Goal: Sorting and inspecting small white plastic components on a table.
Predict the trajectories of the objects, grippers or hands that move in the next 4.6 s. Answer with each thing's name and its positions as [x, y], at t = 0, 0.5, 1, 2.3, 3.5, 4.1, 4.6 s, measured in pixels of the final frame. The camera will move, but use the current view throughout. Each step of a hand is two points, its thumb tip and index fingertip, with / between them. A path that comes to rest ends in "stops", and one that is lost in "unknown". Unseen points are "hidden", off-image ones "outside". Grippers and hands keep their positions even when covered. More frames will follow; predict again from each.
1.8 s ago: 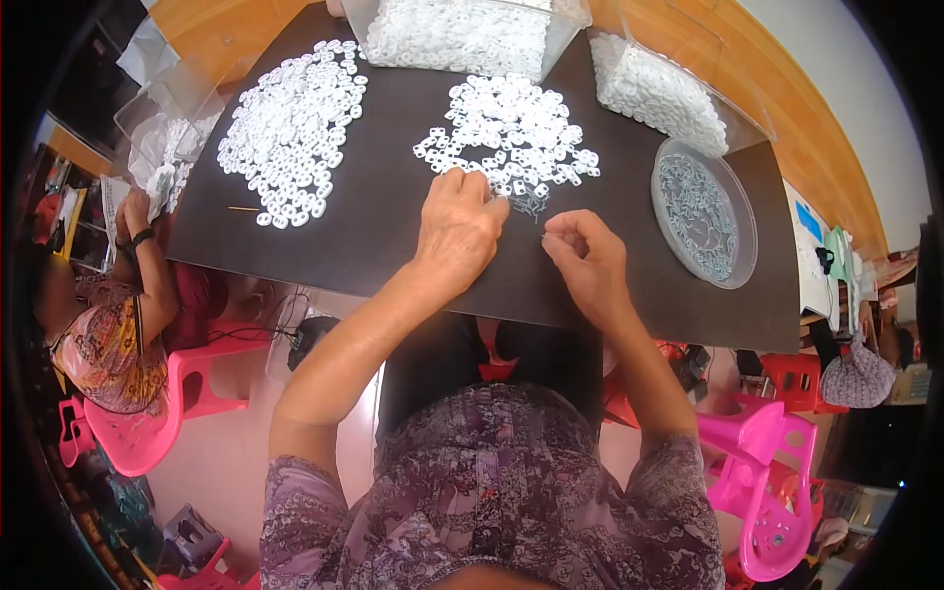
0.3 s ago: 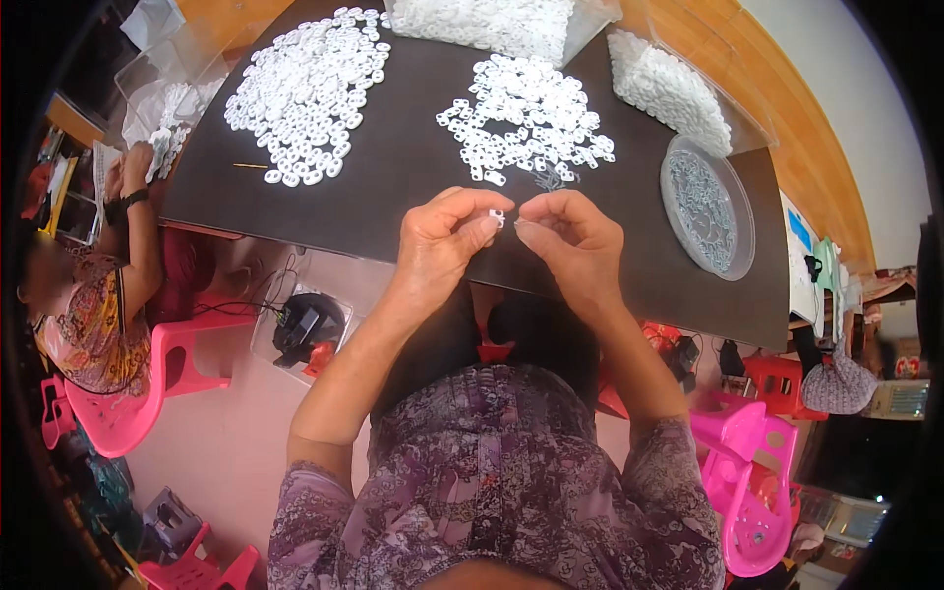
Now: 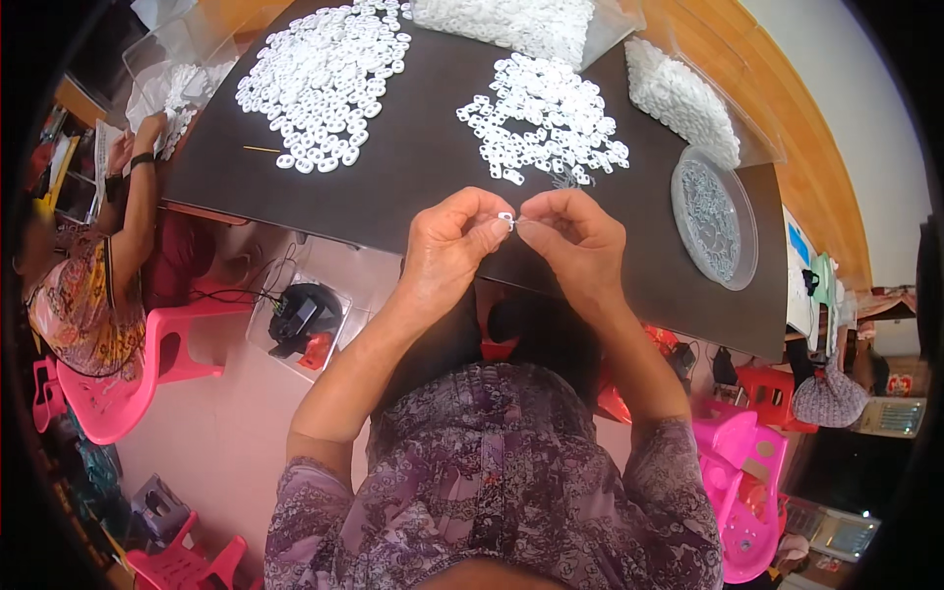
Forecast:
small white plastic insert: [504, 220] [501, 225] [498, 222] [490, 198] [472, 213] stops
small metal spring: [515, 221] [510, 225] hidden [503, 196] [483, 210] [478, 212] hidden
white oval plastic shell: hidden hidden hidden [543, 155] [497, 198] [491, 198] [482, 205]
left hand: [509, 219]/[510, 217] [499, 229]/[498, 227] [497, 226]/[496, 226] [492, 199]/[496, 192] [473, 214]/[479, 201] [470, 220]/[474, 205] [469, 220]/[471, 204]
right hand: [525, 228]/[526, 211] [515, 232]/[516, 214] [512, 224]/[512, 208] [550, 158]/[544, 145] [506, 198]/[494, 197] [498, 201]/[485, 190] [491, 207]/[485, 198]

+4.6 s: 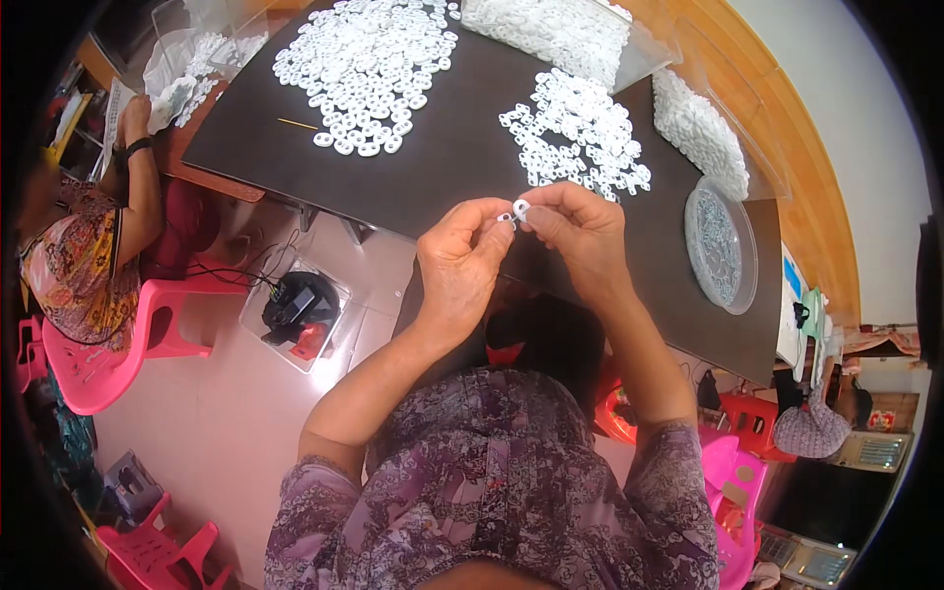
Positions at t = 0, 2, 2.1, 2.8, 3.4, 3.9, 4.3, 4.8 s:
small white plastic insert: [506, 220] [514, 224] [511, 225] [505, 235] [500, 233] [489, 234] stops
white oval plastic shell: [521, 209] [516, 218] [513, 218] [505, 221] [499, 220] [486, 222] stops
left hand: [507, 223]/[508, 208] [504, 219]/[509, 201] [500, 220]/[505, 200] [503, 239]/[504, 202] [495, 235]/[494, 200] [480, 238]/[478, 204] stops
right hand: [530, 212]/[523, 203] [517, 233]/[523, 203] [515, 235]/[520, 203] [522, 228]/[515, 209] [501, 250]/[504, 210] [493, 248]/[495, 209] [497, 244]/[496, 213] [498, 238]/[492, 216]

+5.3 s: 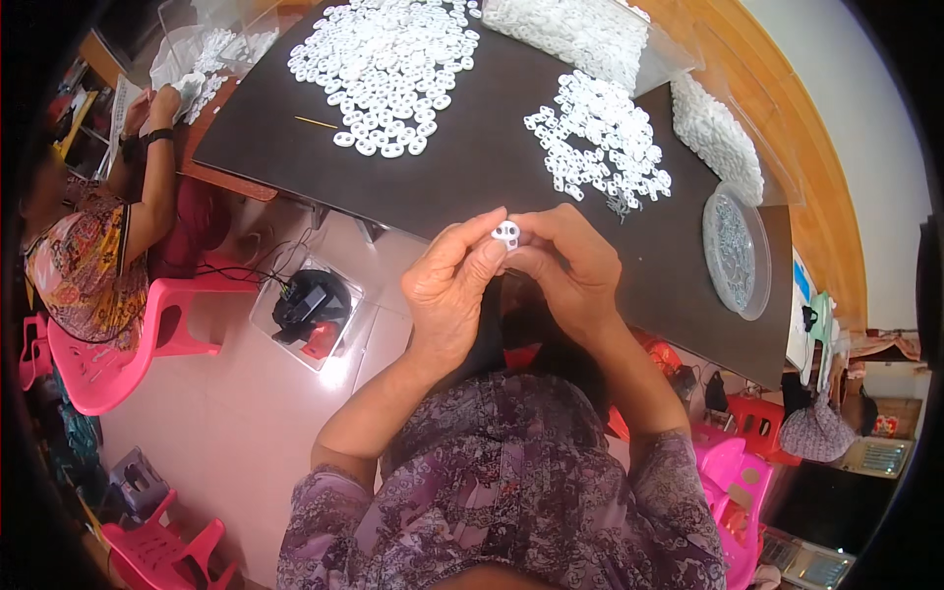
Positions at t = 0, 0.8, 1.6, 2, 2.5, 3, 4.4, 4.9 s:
small white plastic insert: [509, 242] [502, 241] [514, 244] [578, 244] [759, 145] [772, 124] hidden hidden
white oval plastic shell: [506, 232] [502, 235] [514, 243] [578, 244] [759, 145] [772, 124] hidden hidden
left hand: [500, 243]/[497, 211] [489, 241]/[492, 220] [499, 239]/[504, 226] [559, 243]/[568, 227] [616, 235]/[634, 215] [616, 221]/[633, 206] [596, 189]/[608, 188] [588, 180]/[587, 179]
right hand: [516, 251]/[517, 220] [497, 253]/[508, 227] [518, 248]/[522, 233] [591, 251]/[595, 243] [760, 146]/[766, 148] [774, 125]/[778, 132] [602, 231]/[609, 215] [610, 220]/[613, 212]

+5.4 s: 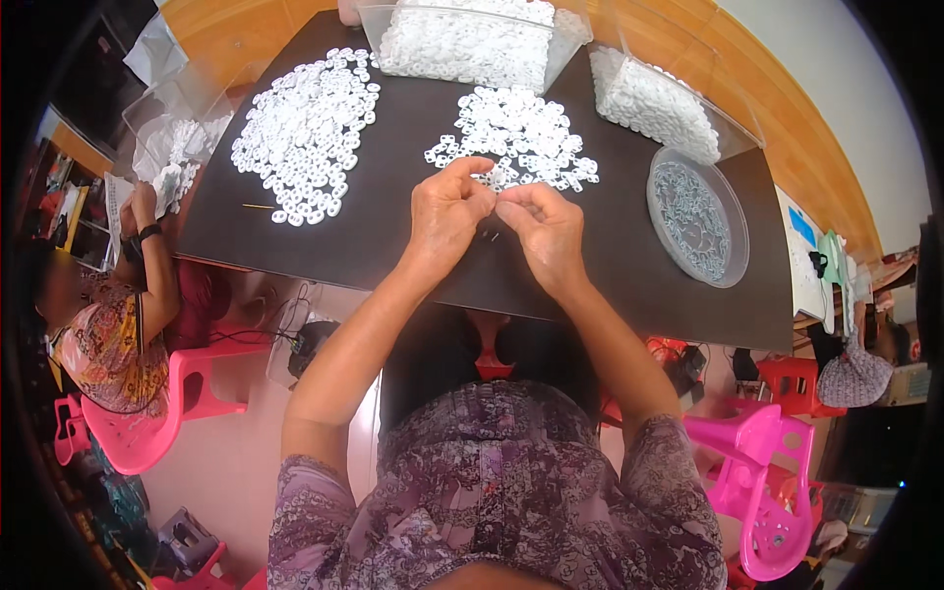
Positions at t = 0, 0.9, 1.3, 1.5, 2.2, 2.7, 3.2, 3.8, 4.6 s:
small metal spring: [497, 195] [507, 217] [500, 230] [515, 229] [536, 237] [555, 231] [550, 234] [521, 235] [485, 246]
small white plastic insert: [481, 208] [481, 208] [481, 208] [481, 208] [481, 208] [484, 207] [475, 216] [484, 226] [470, 238]
left hand: [488, 194]/[490, 169] [465, 242]/[463, 240] [496, 234]/[484, 234] [510, 230]/[502, 236] [476, 186]/[474, 177] [462, 208]/[472, 197] [465, 203]/[471, 200] [488, 230]/[487, 219] [473, 243]/[477, 234]
right hand: [503, 207]/[502, 197] [519, 222]/[519, 215] [505, 241]/[509, 228] [518, 241]/[524, 231] [545, 243]/[548, 239] [566, 234]/[567, 232] [561, 237]/[561, 233] [533, 238]/[531, 234] [498, 247]/[498, 242]

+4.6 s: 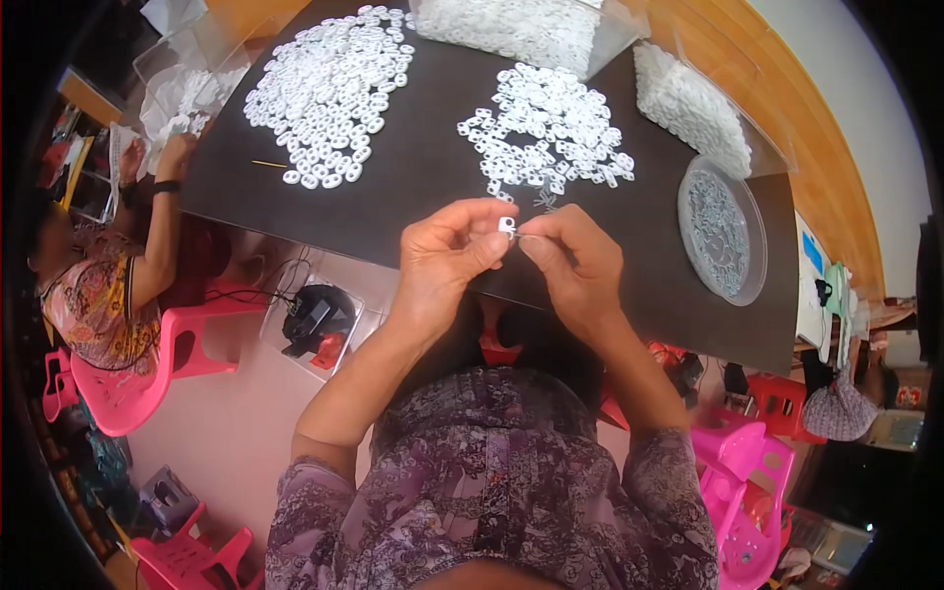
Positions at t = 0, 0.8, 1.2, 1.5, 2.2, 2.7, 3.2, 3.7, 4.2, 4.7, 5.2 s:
small metal spring: [518, 235] [506, 245] [501, 246] [499, 246] hidden hidden hidden hidden hidden [485, 212] [486, 214]
small white plastic insert: [506, 226] [495, 242] [488, 241] [486, 242] [480, 247] [476, 250] [466, 242] [467, 248] [469, 230] [471, 214] [472, 215]
left hand: [507, 230]/[511, 221] [497, 243]/[496, 239] [491, 242]/[490, 242] [489, 245]/[486, 240] [481, 250]/[479, 244] [472, 250]/[469, 238] stops
right hand: [531, 238]/[532, 232] [520, 245]/[520, 243] [512, 247]/[513, 241] [510, 248]/[509, 245] [498, 247]/[497, 248] [494, 252]/[491, 252] [486, 248]/[480, 242] [485, 250]/[481, 249] [479, 242]/[479, 243] [553, 133]/[555, 129] [546, 130]/[554, 132]

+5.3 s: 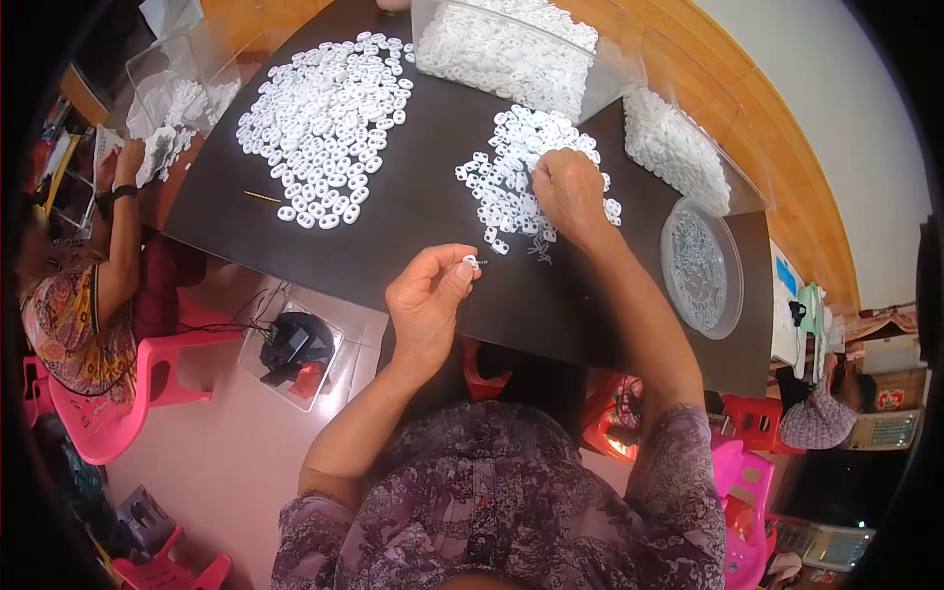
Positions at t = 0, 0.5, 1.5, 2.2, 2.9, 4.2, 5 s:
small metal spring: [482, 261] [488, 254] hidden hidden [486, 289] hidden hidden
small white plastic insert: [470, 264] [474, 257] [487, 289] [475, 287] [474, 290] [498, 300] [493, 303]
white oval plastic shell: hidden [500, 249] [505, 286] [503, 287] [498, 286] [496, 289] [490, 293]
left hand: [470, 263]/[470, 250] [474, 255]/[478, 248] [485, 286]/[491, 283] [473, 289]/[478, 280] [474, 291]/[478, 283] [488, 294]/[494, 277] [482, 293]/[486, 276]
right hand: [541, 172]/[546, 174] [511, 259]/[515, 252] [512, 287]/[508, 275] [507, 286]/[500, 270] [505, 284]/[497, 269] [512, 290]/[504, 281] [496, 312]/[500, 286]

